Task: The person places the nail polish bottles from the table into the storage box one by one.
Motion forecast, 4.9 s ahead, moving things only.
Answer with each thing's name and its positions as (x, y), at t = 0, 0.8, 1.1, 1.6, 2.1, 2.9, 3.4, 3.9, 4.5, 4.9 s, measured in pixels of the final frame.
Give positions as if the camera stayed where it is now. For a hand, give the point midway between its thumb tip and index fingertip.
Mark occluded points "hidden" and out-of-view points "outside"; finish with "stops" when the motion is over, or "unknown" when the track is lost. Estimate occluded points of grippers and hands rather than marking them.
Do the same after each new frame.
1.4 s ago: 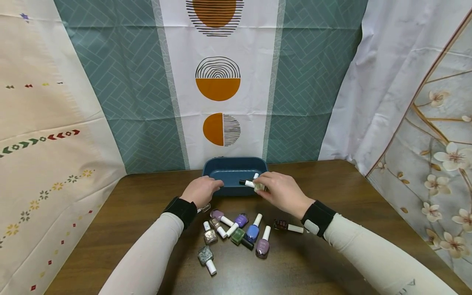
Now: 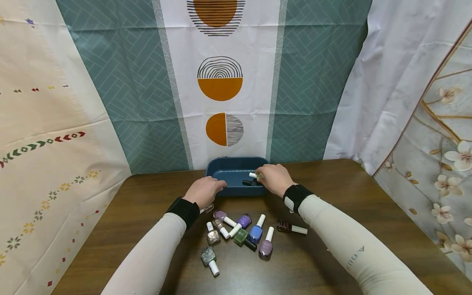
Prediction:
right hand: (255, 178) (259, 180) (259, 179) (256, 176) (255, 177) (254, 188) stops

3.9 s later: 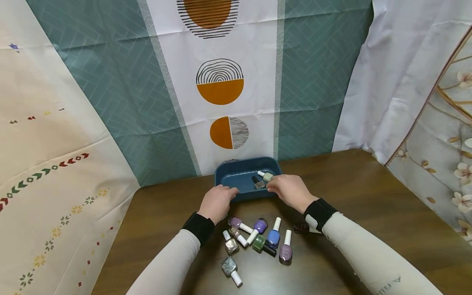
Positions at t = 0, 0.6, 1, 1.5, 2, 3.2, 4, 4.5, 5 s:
left hand: (234, 195) (232, 196) (230, 197) (232, 197) (226, 197) (205, 218) (207, 222) (204, 228) (203, 227)

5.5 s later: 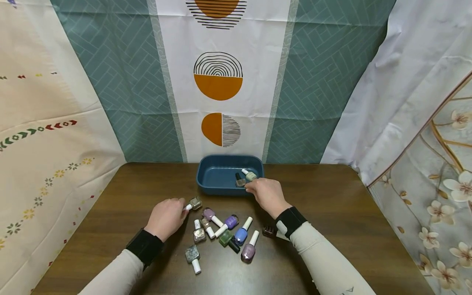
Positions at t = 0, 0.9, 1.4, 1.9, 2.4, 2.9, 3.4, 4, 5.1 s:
gold glitter nail polish bottle with white cap: (193, 204) (196, 195) (203, 186) (211, 181) (216, 178) (217, 178) (218, 179) (219, 181) (219, 183)
left hand: (182, 212) (182, 202) (190, 193) (198, 187) (203, 183) (205, 182) (206, 183) stops

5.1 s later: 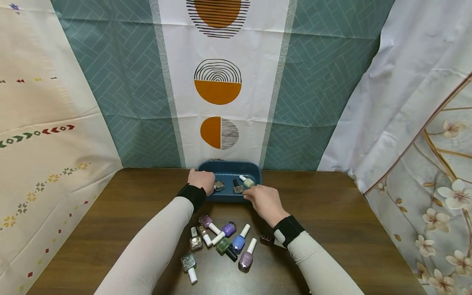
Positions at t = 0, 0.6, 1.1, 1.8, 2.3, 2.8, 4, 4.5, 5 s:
left hand: (207, 188) (207, 189) (207, 190) (207, 188) (208, 184) (205, 190) (204, 216) (206, 220) (211, 227)

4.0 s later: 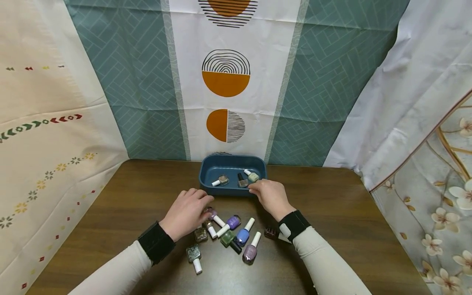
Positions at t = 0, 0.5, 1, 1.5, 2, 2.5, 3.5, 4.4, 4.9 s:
mauve nail polish bottle with white cap: (215, 216) (215, 216) (215, 216) (219, 221) (221, 223) (222, 221) (224, 216) (220, 211) (222, 200)
left hand: (210, 209) (212, 213) (217, 220) (220, 224) (222, 225) (222, 225) (221, 214) (219, 208) (218, 200)

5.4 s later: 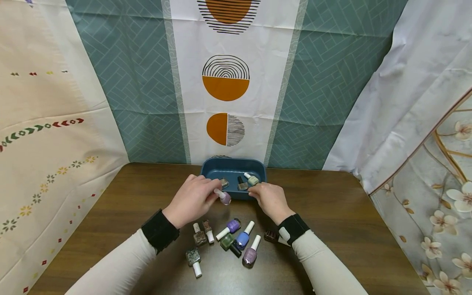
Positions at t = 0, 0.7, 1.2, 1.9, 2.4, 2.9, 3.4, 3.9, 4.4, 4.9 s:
mauve nail polish bottle with white cap: (223, 196) (221, 180) (219, 179) (221, 183) (222, 185) (223, 186) (222, 188) stops
left hand: (216, 195) (213, 180) (211, 177) (215, 182) (217, 183) (218, 184) (214, 185) stops

